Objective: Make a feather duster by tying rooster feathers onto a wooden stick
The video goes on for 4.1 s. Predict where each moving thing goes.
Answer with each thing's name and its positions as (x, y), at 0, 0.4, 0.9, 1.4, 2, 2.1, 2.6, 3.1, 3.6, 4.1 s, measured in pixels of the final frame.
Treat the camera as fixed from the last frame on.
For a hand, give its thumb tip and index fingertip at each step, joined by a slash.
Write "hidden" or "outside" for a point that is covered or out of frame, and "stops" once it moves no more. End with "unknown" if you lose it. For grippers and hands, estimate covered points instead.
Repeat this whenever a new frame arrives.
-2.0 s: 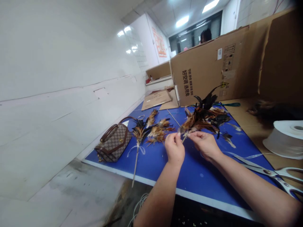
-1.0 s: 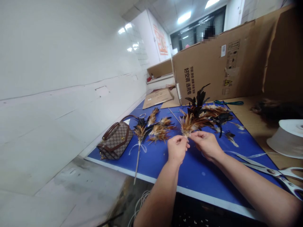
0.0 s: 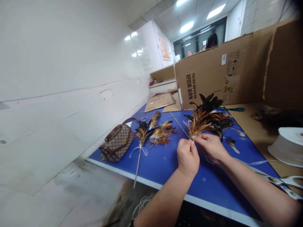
large feather duster on wooden stick: (197, 127) (196, 127) (194, 127) (195, 126) (195, 127) (195, 127) (193, 128) (183, 129) (171, 133) (163, 143)
thin white ribbon strand: (256, 163) (254, 164) (249, 163) (250, 163) (249, 163) (250, 163) (250, 162) (248, 162) (185, 152) hidden
left hand: (193, 143)/(197, 147) (193, 143)/(198, 145) (193, 144)/(196, 142) (195, 141)/(197, 146) (193, 144)/(199, 148) (193, 143)/(198, 147) (194, 143)/(192, 145) (184, 141)/(181, 145) (172, 145)/(171, 150) (157, 154)/(161, 160)
right hand: (192, 136)/(200, 143) (193, 136)/(200, 142) (192, 136)/(200, 142) (192, 137)/(197, 141) (193, 138)/(198, 145) (193, 138)/(198, 144) (190, 138)/(197, 144) (190, 139)/(190, 142) (184, 138)/(187, 139) (155, 134)/(155, 134)

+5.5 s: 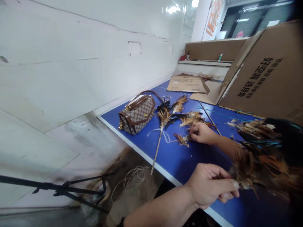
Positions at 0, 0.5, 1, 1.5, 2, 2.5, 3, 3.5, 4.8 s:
large feather duster on wooden stick: (253, 173) (242, 164) (230, 144) (237, 140) (237, 142) (245, 152) (254, 159) (243, 153) (244, 155)
thin white ribbon strand: hidden hidden (281, 199) outside outside outside outside outside outside
brown feather tuft: hidden (193, 120) (255, 144) (247, 184) (259, 174) (264, 181) (258, 172) hidden hidden
golden-brown feather tuft: hidden hidden hidden (261, 206) (251, 200) (251, 200) (251, 200) (251, 200) (257, 177)
left hand: (245, 186)/(235, 190) (232, 175)/(223, 179) (222, 165)/(219, 168) (228, 159)/(231, 161) (227, 160)/(232, 163) (237, 170)/(230, 170) (245, 179)/(232, 175) (238, 171)/(239, 170) (244, 172)/(229, 168)
right hand: (192, 133)/(190, 135) (184, 124)/(183, 124) (250, 144)/(244, 145) (253, 186)/(245, 186) (271, 182)/(255, 174) (277, 185)/(266, 184) (272, 182)/(257, 180) (292, 182)/(296, 176) (263, 181)/(250, 179)

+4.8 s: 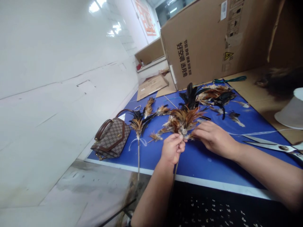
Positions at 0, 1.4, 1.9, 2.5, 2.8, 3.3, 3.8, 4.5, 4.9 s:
large feather duster on wooden stick: (183, 124) (186, 119) (208, 115) (199, 118) (164, 111) (162, 118) (152, 113) (170, 115) (181, 116)
thin white ribbon strand: (253, 133) (250, 134) (274, 137) (259, 139) (216, 125) (212, 130) (211, 127) (241, 133) (248, 132)
brown feather tuft: hidden hidden hidden hidden hidden hidden hidden (184, 132) (183, 123)
left hand: (185, 136)/(181, 138) (184, 131)/(186, 134) (203, 137)/(210, 134) (192, 132)/(195, 133) (168, 122)/(170, 125) (164, 131)/(166, 133) (157, 124)/(158, 126) (171, 127)/(172, 128) (181, 130)/(181, 132)
right hand: (197, 135)/(193, 138) (193, 135)/(194, 140) (205, 125)/(211, 139) (199, 128)/(200, 134) (192, 133)/(190, 129) (189, 137)/(187, 136) unknown

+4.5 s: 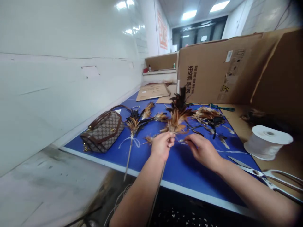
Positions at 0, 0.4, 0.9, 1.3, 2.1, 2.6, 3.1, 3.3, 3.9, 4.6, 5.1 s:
large feather duster on wooden stick: (175, 123) (185, 127) (184, 126) (177, 126) (189, 125) (199, 124) (208, 123) (209, 124) (198, 129) (197, 134) (198, 129)
thin white ribbon strand: (232, 151) (237, 152) (234, 151) (233, 151) (234, 156) (241, 155) (255, 157) (256, 160) (249, 160) (246, 159) (250, 159)
brown feather tuft: (184, 141) (185, 133) (183, 132) hidden hidden hidden hidden hidden hidden hidden hidden
left hand: (174, 134)/(173, 135) (183, 139)/(181, 140) (183, 140)/(180, 140) (178, 136)/(176, 138) (188, 137)/(185, 138) (195, 136)/(194, 138) (199, 144)/(201, 137) (199, 146)/(204, 137) (192, 140)/(192, 144) (194, 144)/(200, 155) (198, 143)/(194, 153)
right hand: (189, 141)/(185, 141) (190, 136)/(184, 138) (187, 142)/(181, 142) (195, 137)/(193, 134) (191, 139)/(190, 141) (196, 138)/(193, 139) (203, 137)/(201, 142) (205, 137)/(204, 143) (198, 142)/(199, 148) (197, 147)/(200, 153) (198, 142)/(201, 149)

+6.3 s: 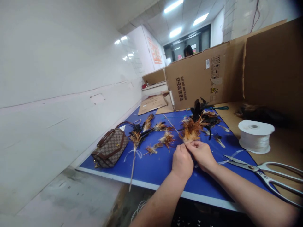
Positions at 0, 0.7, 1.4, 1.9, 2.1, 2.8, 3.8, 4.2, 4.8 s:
large feather duster on wooden stick: (191, 132) (183, 134) (184, 133) (189, 134) (191, 133) (191, 126) (192, 127) (193, 127) (200, 124)
thin white ribbon strand: (234, 154) (228, 153) (228, 154) (231, 155) (233, 154) (233, 152) (231, 152) (230, 151) (234, 152)
left hand: (185, 150)/(188, 147) (183, 148)/(183, 153) (180, 147)/(182, 158) (184, 151)/(184, 146) (184, 152)/(185, 145) (192, 157)/(192, 160) (186, 153)/(180, 155) (188, 154)/(182, 154) (191, 151)/(185, 153)
right hand: (184, 142)/(187, 148) (183, 145)/(185, 150) (182, 144)/(184, 148) (184, 143)/(185, 150) (184, 143)/(186, 148) (191, 136)/(192, 141) (191, 136)/(191, 141) (192, 135)/(196, 142) (194, 133)/(196, 138)

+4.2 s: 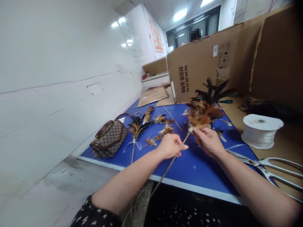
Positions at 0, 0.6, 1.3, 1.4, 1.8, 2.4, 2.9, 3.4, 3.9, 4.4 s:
large feather duster on wooden stick: (196, 120) (203, 117) (202, 116) (200, 116) (197, 117) (201, 121) (200, 117) stops
thin white ribbon strand: (234, 146) (239, 147) (241, 147) (241, 146) (241, 146) (240, 146) (239, 145) (241, 146) (240, 146) (237, 145)
left hand: (188, 147)/(182, 148) (192, 144)/(186, 146) (198, 147)/(196, 149) (198, 147)/(195, 149) (201, 148)/(191, 147) (197, 146)/(186, 146) (198, 146)/(200, 151) (198, 146)/(199, 150) (203, 146)/(199, 149) (159, 137)/(158, 142)
right hand: (194, 128)/(198, 135) (196, 126)/(198, 132) (199, 127)/(194, 129) (199, 127)/(193, 130) (198, 127)/(196, 132) (197, 127)/(201, 135) (199, 125)/(196, 130) (200, 125)/(198, 132) (197, 126)/(196, 132) (198, 122)/(197, 128)

